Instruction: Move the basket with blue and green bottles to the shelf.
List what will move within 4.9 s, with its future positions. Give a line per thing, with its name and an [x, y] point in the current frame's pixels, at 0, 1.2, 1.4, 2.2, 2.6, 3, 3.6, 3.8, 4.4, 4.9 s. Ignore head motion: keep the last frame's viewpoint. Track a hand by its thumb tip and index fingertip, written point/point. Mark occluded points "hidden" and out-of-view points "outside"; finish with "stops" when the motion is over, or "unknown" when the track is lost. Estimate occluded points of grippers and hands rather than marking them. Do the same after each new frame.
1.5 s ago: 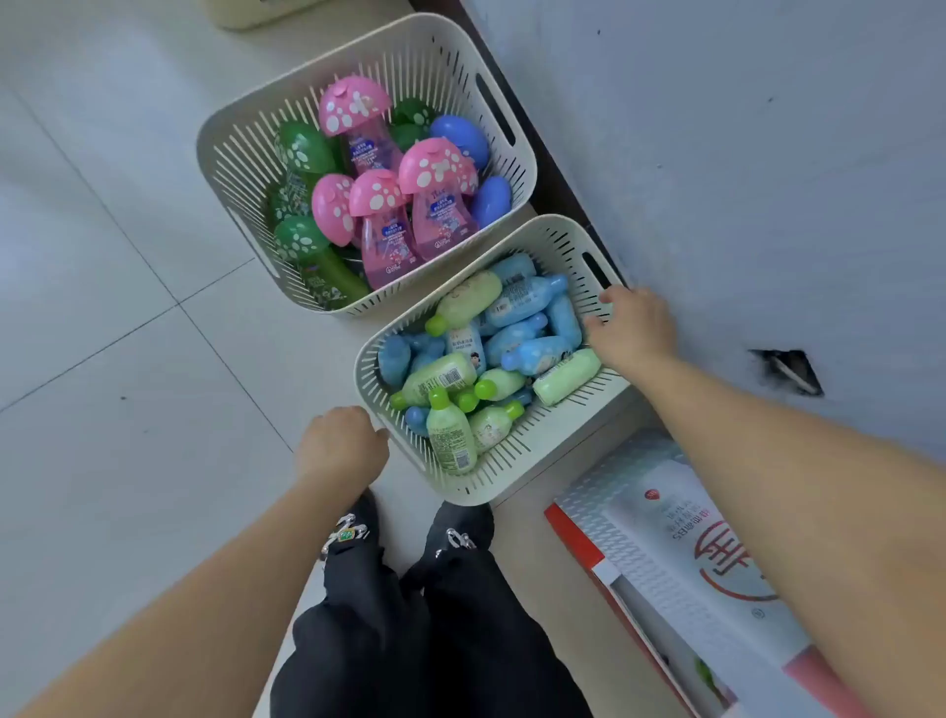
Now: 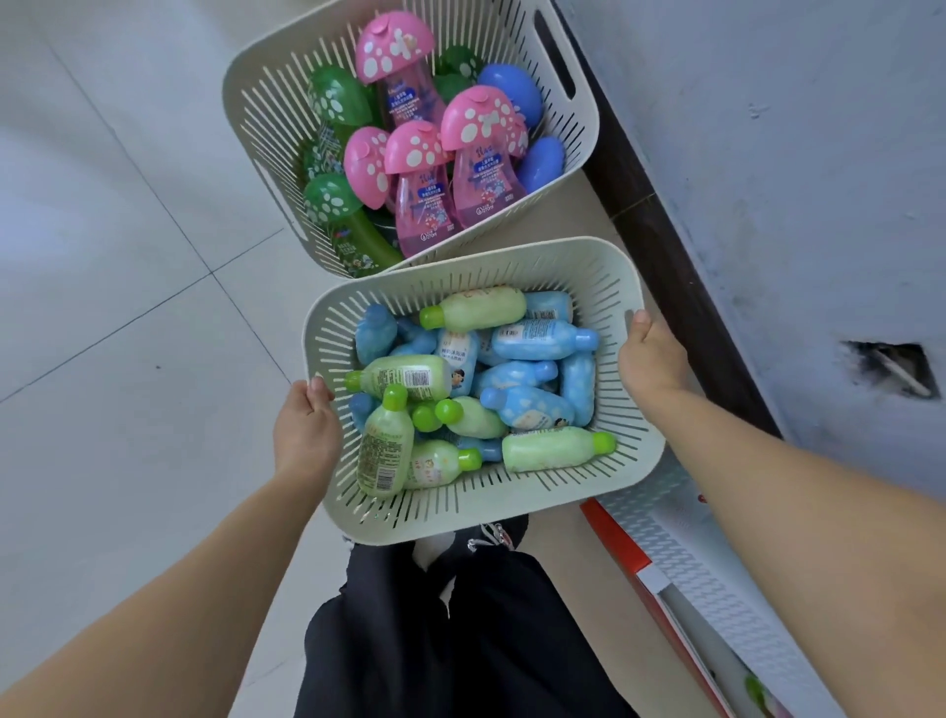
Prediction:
pale slotted basket of blue and green bottles: [480, 391] outside hidden hidden hidden hidden outside outside outside outside

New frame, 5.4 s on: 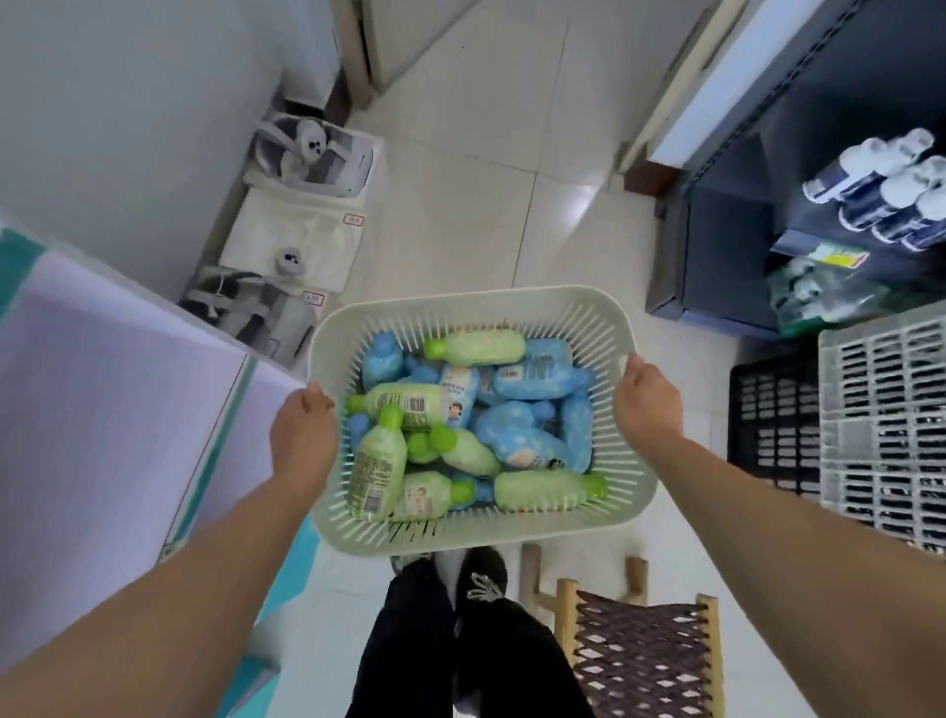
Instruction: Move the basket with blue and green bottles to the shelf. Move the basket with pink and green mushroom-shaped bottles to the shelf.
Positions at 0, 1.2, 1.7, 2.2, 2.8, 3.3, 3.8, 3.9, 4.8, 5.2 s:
pale slotted basket of blue and green bottles: [480, 422] [447, 389] [445, 387] [447, 385] [447, 385] [447, 385] [447, 385] [447, 385] hidden hidden
left hand: [302, 384]/[326, 402] [361, 358]/[373, 372] [374, 380]/[357, 376] [397, 369]/[389, 361] [190, 335]/[178, 267] unknown
right hand: [637, 353]/[631, 376] [540, 356]/[537, 372] [532, 374]/[540, 376] [498, 370]/[507, 365] [440, 287]/[466, 197] unknown

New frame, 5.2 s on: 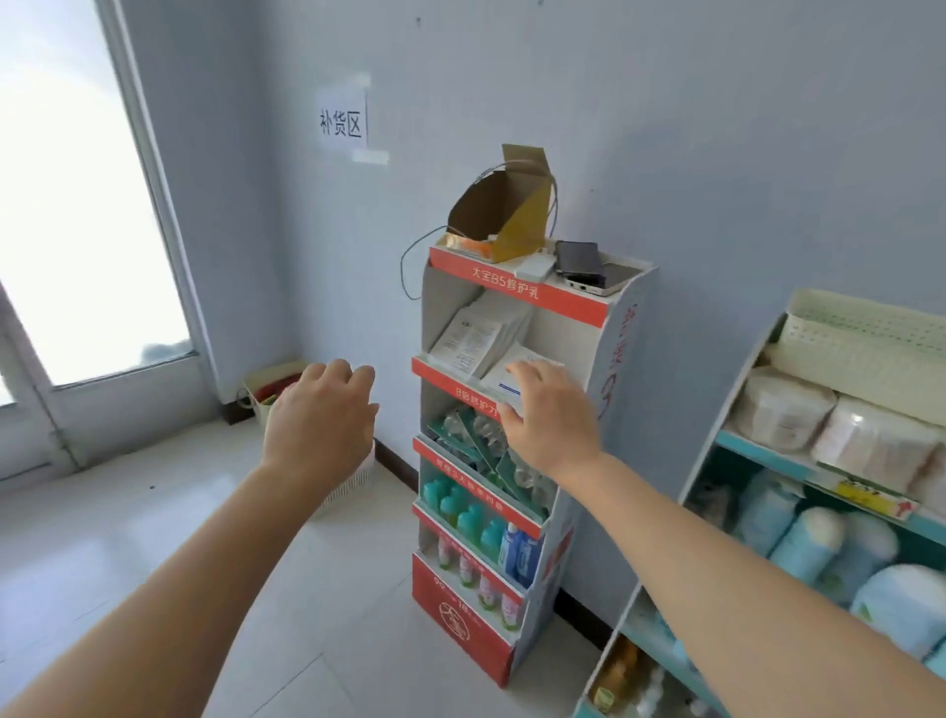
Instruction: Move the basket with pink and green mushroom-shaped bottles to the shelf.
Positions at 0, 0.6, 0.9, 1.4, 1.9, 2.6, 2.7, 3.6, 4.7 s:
white slotted basket of mushroom-shaped bottles: [349, 480] [349, 480] [349, 480] [349, 480] [349, 480] [349, 480] [331, 481] [326, 485] [318, 412]
pink mushroom-shaped bottle: hidden [324, 465] [324, 465] [324, 465] [324, 465] [324, 465] [324, 465] [315, 462] [288, 386]
pink mushroom-shaped bottle: hidden [344, 456] [344, 456] [344, 456] [344, 456] [344, 456] [344, 456] [335, 449] [312, 384]
green mushroom-shaped bottle: hidden hidden hidden hidden [338, 450] [338, 450] [338, 450] [334, 443] [333, 378]
left hand: [369, 410]/[357, 392] [192, 382]/[183, 368] [206, 360]/[198, 353] [232, 345]/[227, 343] [261, 375]/[259, 376] [284, 453]/[280, 448] [287, 462]/[274, 457] [267, 450]/[271, 458] [256, 351]/[254, 364]
right hand: [495, 396]/[506, 368] [313, 355]/[317, 330] [303, 338]/[307, 323] [304, 333]/[308, 326] [325, 355]/[329, 351] [353, 418]/[359, 418] [355, 424]/[362, 425] [363, 423]/[367, 436] [365, 362]/[367, 380]

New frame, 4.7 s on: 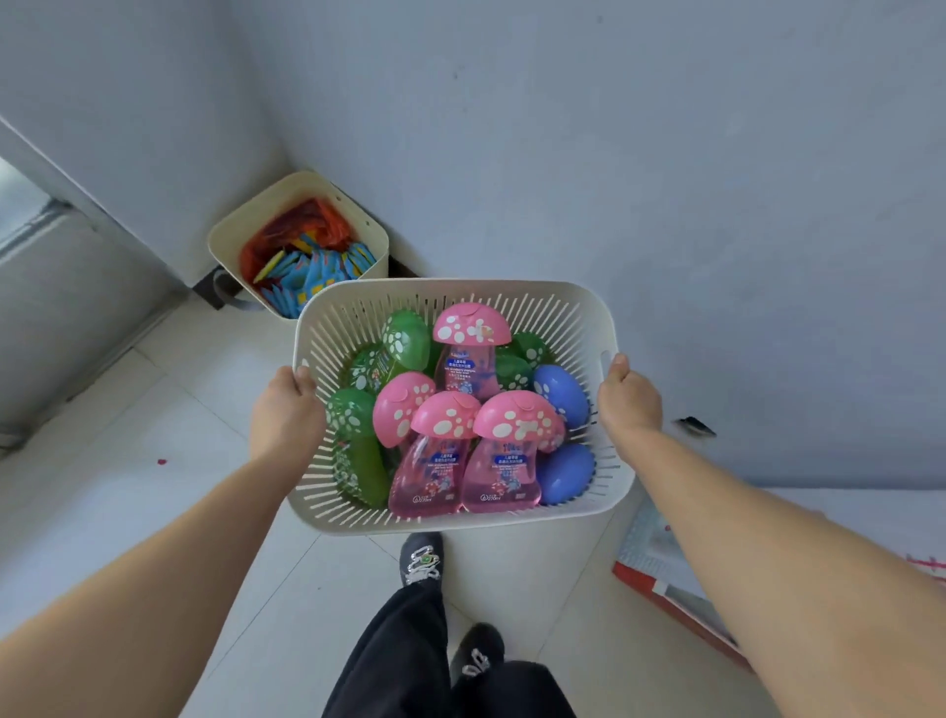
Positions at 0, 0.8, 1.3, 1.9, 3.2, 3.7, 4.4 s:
white slotted basket of mushroom-shaped bottles: [461, 407] [598, 661] outside outside outside outside outside
pink mushroom-shaped bottle: [435, 453] outside outside outside outside outside outside
pink mushroom-shaped bottle: [507, 452] outside outside outside outside outside outside
green mushroom-shaped bottle: [511, 370] [704, 695] outside outside outside outside outside
left hand: [297, 362]/[305, 388] [469, 550]/[461, 567] outside outside outside outside outside
right hand: [625, 355]/[615, 383] outside outside outside outside outside outside

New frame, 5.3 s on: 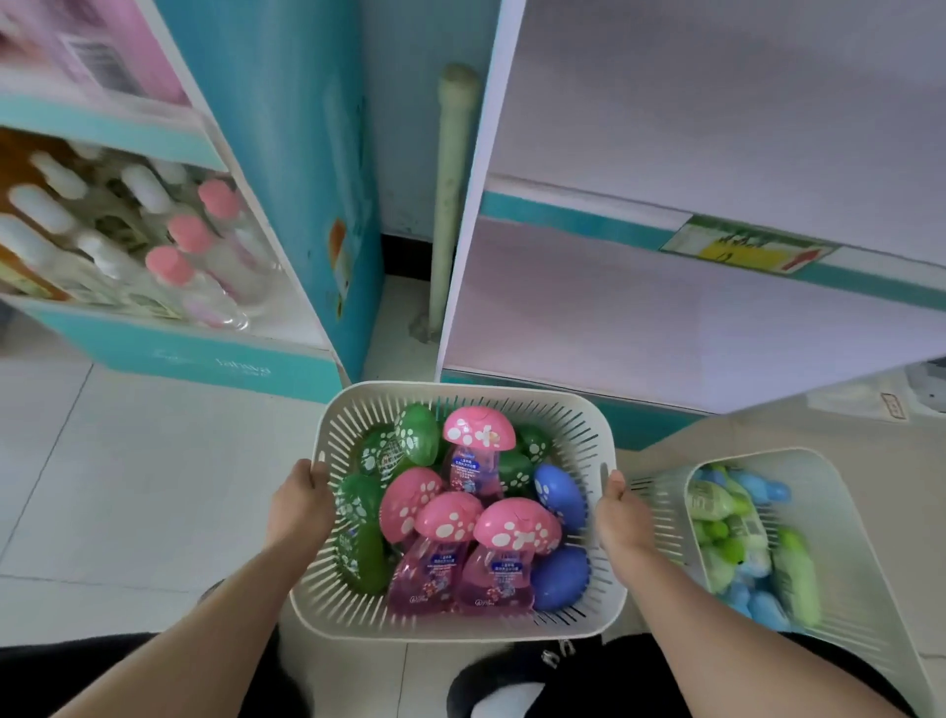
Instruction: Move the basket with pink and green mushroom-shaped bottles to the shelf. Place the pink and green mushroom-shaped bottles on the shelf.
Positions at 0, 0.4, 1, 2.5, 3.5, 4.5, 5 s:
white slotted basket of mushroom-shaped bottles: [461, 512] [471, 519] [474, 527] [483, 536] stops
pink mushroom-shaped bottle: [435, 552] [441, 549] [439, 549] [455, 529] [527, 483] [445, 452] [441, 445]
pink mushroom-shaped bottle: [506, 555] [503, 550] [501, 549] [536, 536] [624, 547] [479, 548] [479, 548]
left hand: [314, 461]/[320, 489] [328, 462]/[332, 483] [359, 481]/[332, 453] [453, 517]/[462, 480] [535, 464]/[529, 379] [457, 447]/[451, 401] [454, 435]/[447, 392]
right hand: [622, 474]/[605, 502] [610, 474]/[597, 492] [584, 493]/[594, 500] [536, 552]/[548, 495] [613, 545]/[633, 464] [514, 463]/[508, 462] [500, 484]/[498, 458]

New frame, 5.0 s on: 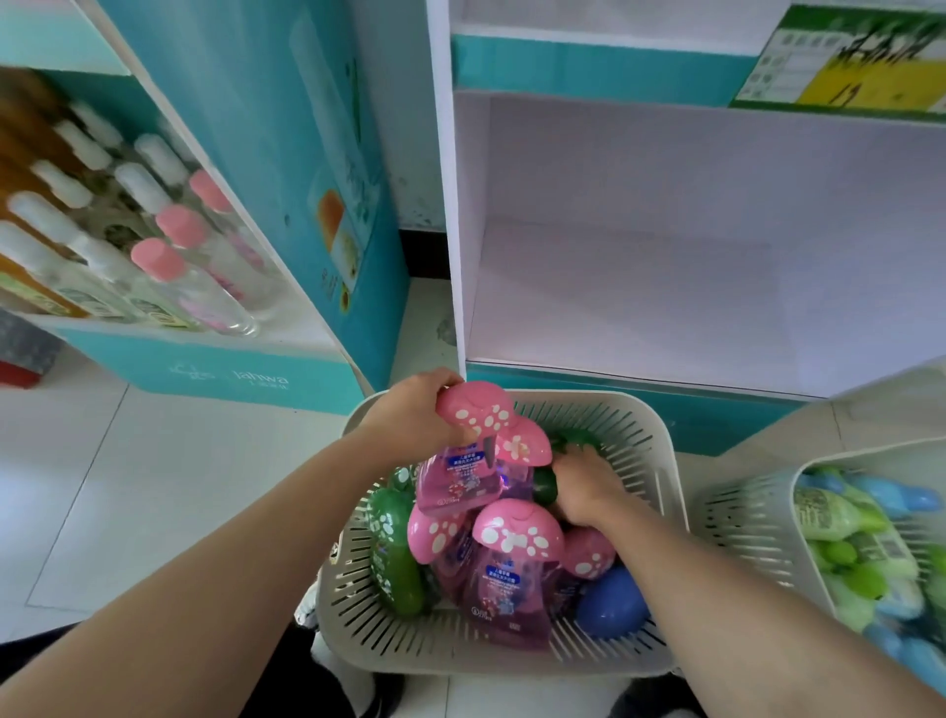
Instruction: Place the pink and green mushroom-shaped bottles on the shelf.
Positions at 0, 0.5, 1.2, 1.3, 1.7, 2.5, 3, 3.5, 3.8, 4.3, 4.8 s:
pink mushroom-shaped bottle: [464, 447] [459, 452] [615, 385] [692, 351] hidden outside outside outside outside outside outside
green mushroom-shaped bottle: [544, 483] [578, 467] [929, 458] outside hidden hidden outside outside outside outside outside
left hand: [478, 435]/[469, 385] [468, 453]/[462, 385] [652, 353]/[621, 157] [738, 308]/[701, 38] unknown
right hand: [546, 498]/[542, 467] [573, 473]/[597, 432] outside outside unknown

